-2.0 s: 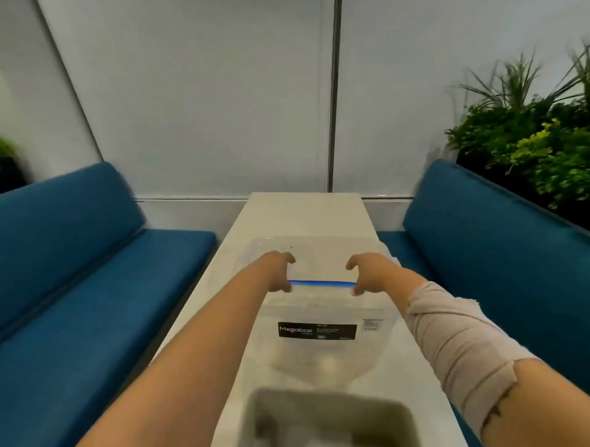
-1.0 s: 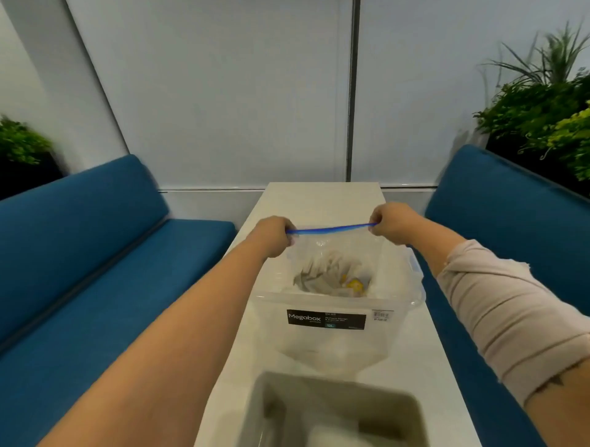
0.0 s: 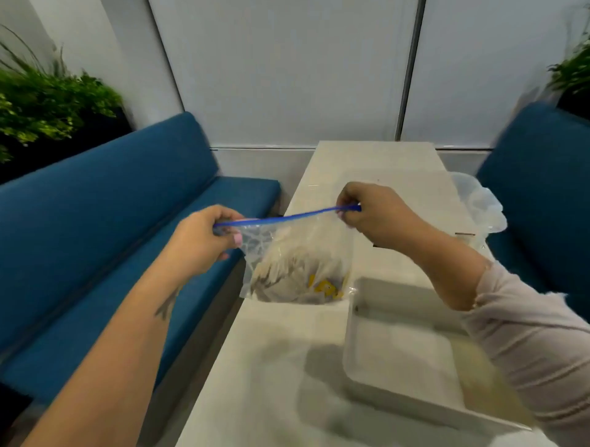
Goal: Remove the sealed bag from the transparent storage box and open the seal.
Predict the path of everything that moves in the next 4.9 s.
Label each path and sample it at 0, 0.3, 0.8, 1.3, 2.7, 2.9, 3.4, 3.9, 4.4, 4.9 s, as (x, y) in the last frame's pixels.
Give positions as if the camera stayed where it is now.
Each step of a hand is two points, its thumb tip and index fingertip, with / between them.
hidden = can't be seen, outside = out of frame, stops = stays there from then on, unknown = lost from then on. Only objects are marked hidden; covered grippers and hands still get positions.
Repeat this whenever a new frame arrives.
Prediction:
clear zip bag with blue seal: (297, 260) (279, 319) (280, 325) (285, 329) (287, 315) (288, 316) (280, 333) (281, 325) (281, 327) (274, 333)
left hand: (240, 235)/(245, 223) (236, 295)/(238, 284) (283, 280)/(285, 261) (331, 275)/(326, 271) (265, 262)/(273, 259) (293, 274)/(300, 264) (282, 282)/(289, 274) (270, 271)/(277, 265) (263, 274)/(278, 287) (254, 284)/(268, 280)
right hand: (338, 210)/(337, 208) (322, 284)/(319, 282) (334, 291)/(330, 287) (331, 279)/(329, 287) (340, 271)/(339, 275) (342, 271)/(338, 274) (285, 269)/(310, 274) (303, 279)/(294, 271) (302, 275)/(288, 284) (303, 304)/(297, 306)

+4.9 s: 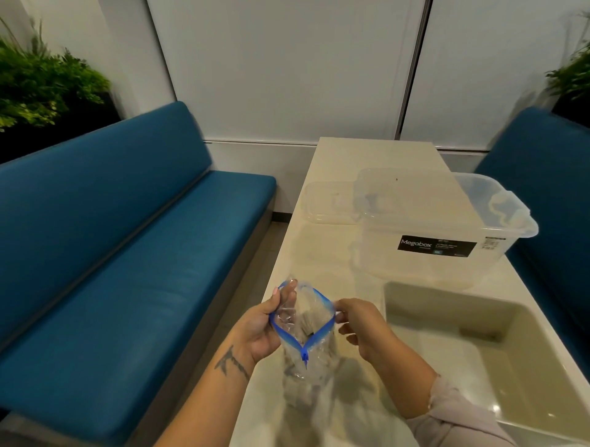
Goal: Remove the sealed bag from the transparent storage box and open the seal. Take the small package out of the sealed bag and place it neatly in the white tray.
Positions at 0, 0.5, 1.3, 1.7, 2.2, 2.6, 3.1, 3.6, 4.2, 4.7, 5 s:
left hand: (282, 290)/(297, 286) (276, 310)/(282, 299) (284, 288)/(284, 288) (295, 311)/(276, 294) (304, 286)/(312, 300) (290, 298)/(299, 307) (282, 290)/(292, 307) (289, 305)/(290, 297) (288, 293)/(280, 294) (289, 295)/(296, 306) (291, 298)/(307, 280)
right hand: (335, 311)/(330, 314) (322, 314)/(307, 304) (340, 263)/(333, 270) (327, 298)/(338, 285) (333, 294)/(322, 305) (327, 304)/(318, 309) (324, 304)/(318, 298) (339, 323)/(326, 295) (320, 292)/(324, 296) (315, 286)/(323, 278) (331, 325)/(339, 294)

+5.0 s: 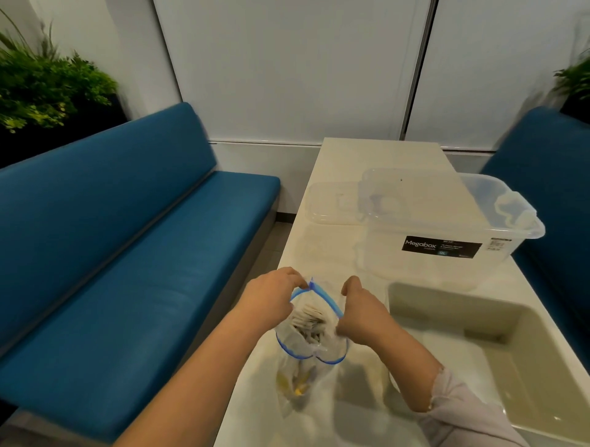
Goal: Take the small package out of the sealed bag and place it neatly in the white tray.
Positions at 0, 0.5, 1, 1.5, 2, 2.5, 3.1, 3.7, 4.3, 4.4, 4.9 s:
clear zip bag with blue seal: (309, 341) (310, 339) (309, 334) (306, 342) (304, 337) (304, 326) (303, 327) (301, 334) (293, 324) (296, 323) (297, 328)
left hand: (295, 298)/(311, 280) (308, 318)/(305, 284) (302, 287)/(279, 272) (287, 290)/(291, 309) (274, 300)/(297, 306) (276, 327)/(291, 325) (293, 278)/(291, 296) (283, 290)/(297, 308) (261, 296)/(285, 304) (266, 300)/(293, 303) (262, 283)/(264, 291)
right hand: (335, 325)/(343, 294) (321, 307)/(317, 304) (312, 287)/(327, 265) (311, 286)/(314, 303) (310, 289)/(321, 297) (322, 278)/(329, 294) (320, 284)/(320, 303) (321, 295)/(316, 304) (320, 276)/(331, 294) (306, 289)/(324, 299) (313, 291)/(315, 304)

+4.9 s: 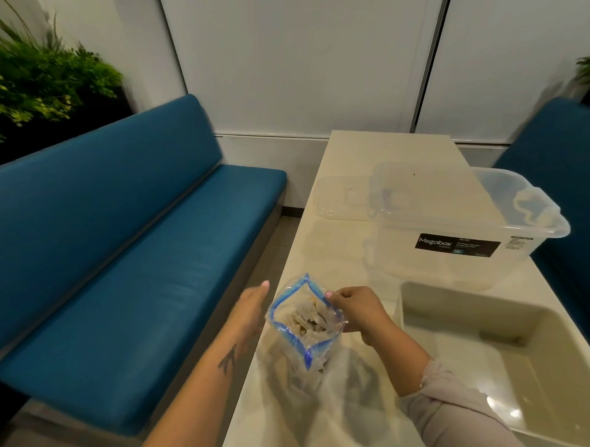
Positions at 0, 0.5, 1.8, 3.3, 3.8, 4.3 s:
clear zip bag with blue seal: (307, 328) (313, 342) (306, 335) (313, 329) (316, 328) (321, 326)
left hand: (270, 281)/(272, 289) (307, 276)/(306, 297) (268, 300)/(291, 308) (277, 327)/(294, 289) (304, 336)/(294, 291) (314, 323)/(302, 294)
right hand: (323, 290)/(325, 303) (320, 298)/(326, 306) (333, 316)/(325, 321) (361, 321)/(349, 302) (340, 310)/(328, 296) (340, 323)/(335, 297)

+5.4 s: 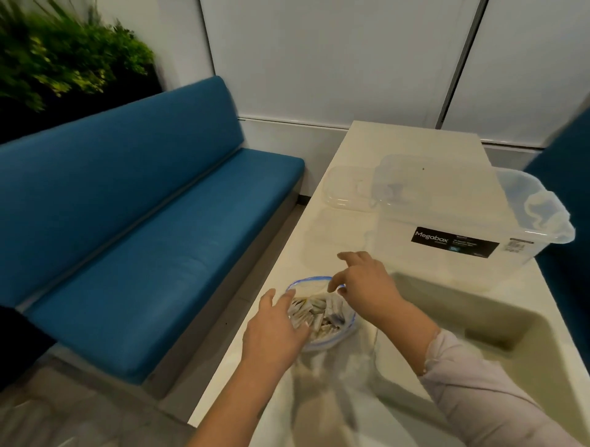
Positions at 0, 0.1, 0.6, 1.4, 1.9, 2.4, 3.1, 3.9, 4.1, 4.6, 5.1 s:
clear zip bag with blue seal: (319, 316) (322, 317) (327, 312) (344, 310) stops
tea bag with yellow tag: hidden hidden hidden (313, 280) (342, 278) (409, 268) (403, 306) stops
tea bag with yellow tag: hidden hidden hidden (309, 277) (330, 275) (347, 274) (353, 290) (363, 289) (367, 286) (415, 287) (403, 307)
left hand: (308, 317)/(292, 283) (303, 314)/(291, 283) (297, 302)/(295, 278) (313, 274)/(326, 275) (339, 275)/(339, 270) (341, 260)/(351, 266) (346, 277)/(357, 282) (355, 276)/(366, 275) (359, 272)/(363, 274) (404, 287)/(405, 266) (392, 323)/(390, 298)
right hand: (338, 284)/(322, 284) (339, 287)/(318, 290) (329, 292)/(327, 291) (330, 298)/(324, 292) (343, 271)/(347, 261) (417, 266)/(426, 265) (421, 296)/(413, 295) (420, 294)/(415, 294) (407, 282)/(414, 283) (419, 277)/(420, 277) (413, 303)/(410, 301)

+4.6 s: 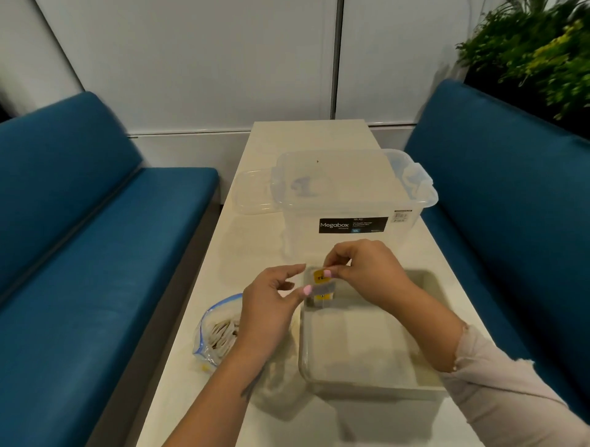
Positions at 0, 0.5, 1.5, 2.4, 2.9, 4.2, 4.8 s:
clear zip bag with blue seal: (229, 335) (229, 335) (229, 335) (228, 341) (245, 338) stops
tea bag with yellow tag: (321, 282) (323, 299) stops
tea bag with yellow tag: hidden hidden hidden hidden (236, 287) (305, 280) (323, 311)
tea bag with yellow tag: hidden hidden hidden hidden (232, 292) (251, 290) (263, 297)
left hand: (312, 285)/(308, 264) (310, 322)/(305, 297) (214, 315)/(231, 311) (214, 335)/(218, 304) (206, 294)/(225, 319) (249, 277)/(261, 280) (261, 285)/(274, 289)
right hand: (324, 271)/(324, 270) (332, 292)/(329, 291) (303, 278)/(307, 274) (256, 310)/(250, 308) (244, 276)/(243, 274) (307, 270)/(305, 271) (325, 305)/(329, 303)

